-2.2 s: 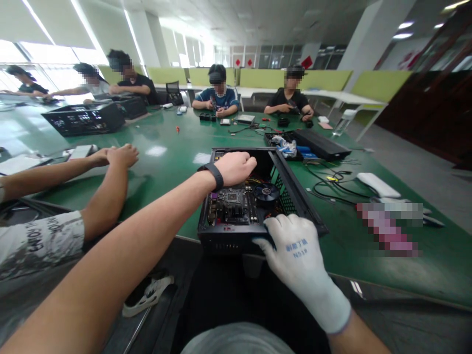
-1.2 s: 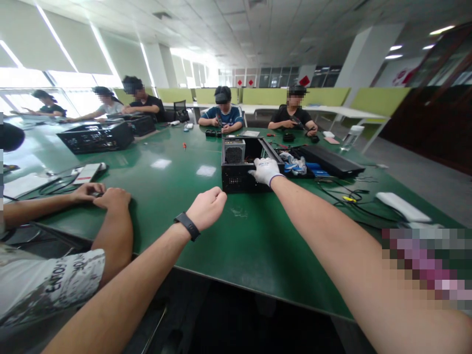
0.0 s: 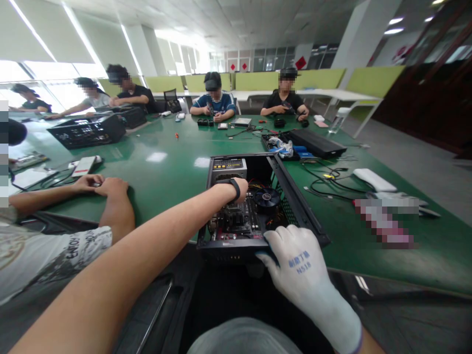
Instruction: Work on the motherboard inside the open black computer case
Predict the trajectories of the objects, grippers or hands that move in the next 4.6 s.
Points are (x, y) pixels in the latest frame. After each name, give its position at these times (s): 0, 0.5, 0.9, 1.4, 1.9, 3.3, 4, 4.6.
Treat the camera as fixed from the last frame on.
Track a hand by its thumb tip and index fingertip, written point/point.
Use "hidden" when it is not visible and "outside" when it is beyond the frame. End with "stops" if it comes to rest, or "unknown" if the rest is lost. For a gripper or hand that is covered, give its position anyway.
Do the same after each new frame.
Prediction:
left hand: (241, 202)/(241, 194) (236, 215)/(237, 205) (232, 216)/(235, 203) stops

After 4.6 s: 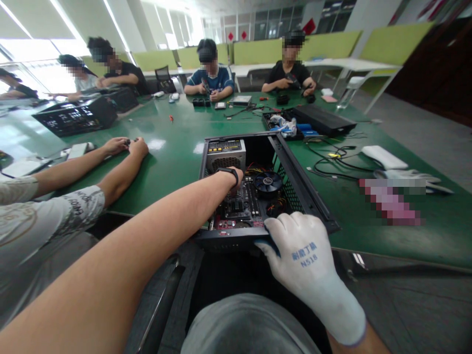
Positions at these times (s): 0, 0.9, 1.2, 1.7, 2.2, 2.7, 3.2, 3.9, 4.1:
left hand: (230, 199)/(234, 187) (229, 197)/(234, 188) (230, 197)/(234, 187) (230, 198)/(234, 186) (230, 197)/(232, 187) (230, 199)/(234, 186) (236, 199)/(236, 185) (236, 200)/(236, 187) (240, 199)/(239, 190)

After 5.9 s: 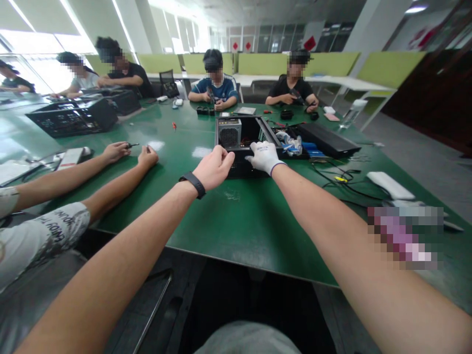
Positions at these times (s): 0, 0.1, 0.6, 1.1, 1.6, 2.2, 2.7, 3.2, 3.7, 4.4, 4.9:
open black computer case: (246, 147) (246, 149) (255, 176) (268, 212) (271, 219) stops
left hand: (234, 155)/(228, 160) (233, 155)/(228, 161) (238, 169)/(236, 156) (246, 210)/(245, 203) (239, 223)/(241, 209) stops
right hand: (246, 157)/(252, 150) (245, 160)/(252, 152) (255, 199)/(263, 191) (276, 270)/(282, 261) (280, 283)/(287, 275) (280, 284)/(287, 277) (280, 282)/(287, 276) (280, 281)/(285, 271) stops

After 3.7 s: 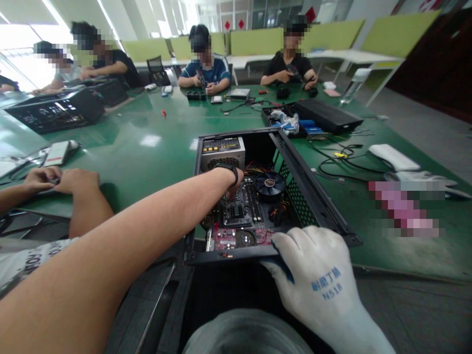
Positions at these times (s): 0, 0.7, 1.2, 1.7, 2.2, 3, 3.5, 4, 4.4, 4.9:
open black computer case: (258, 195) (258, 194) (259, 194) (259, 194) (258, 196) (233, 131) (233, 129) (241, 162) (253, 189) (255, 197)
left hand: (229, 202)/(233, 192) (229, 201)/(233, 190) (228, 202)/(232, 190) (229, 203)/(232, 192) (248, 189)/(241, 184) (222, 130)/(211, 146) (210, 135)/(200, 147) (224, 153)/(223, 141) (230, 194)/(231, 181) (229, 205)/(231, 190)
right hand: (270, 255)/(275, 244) (272, 256)/(277, 246) (271, 256)/(275, 244) (271, 255)/(275, 244) (271, 256)/(275, 245) (235, 140)/(243, 132) (232, 139)/(240, 132) (245, 190)/(251, 179) (263, 244)/(266, 233) (267, 259)/(270, 249)

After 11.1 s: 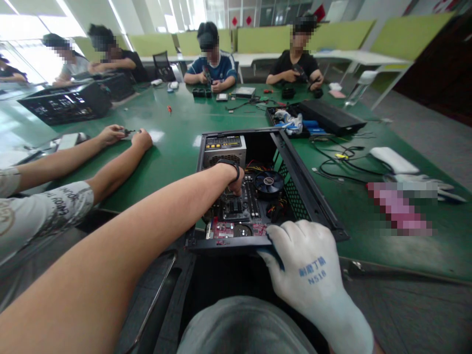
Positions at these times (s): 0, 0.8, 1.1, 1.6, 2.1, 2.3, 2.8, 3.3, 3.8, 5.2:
open black computer case: (257, 191) (247, 154) (240, 130) (240, 129) (250, 169) (255, 182) (259, 190) stops
left hand: (234, 198)/(232, 188) (236, 118)/(230, 127) (225, 118)/(216, 130) (212, 125)/(208, 126) (237, 165)/(237, 156) (238, 184)/(238, 171) (231, 199)/(235, 184) stops
right hand: (266, 247)/(270, 235) (252, 170)/(258, 161) (241, 140)/(246, 131) (238, 141)/(244, 133) (253, 201)/(259, 192) (261, 229)/(266, 219) (266, 247)/(271, 239) stops

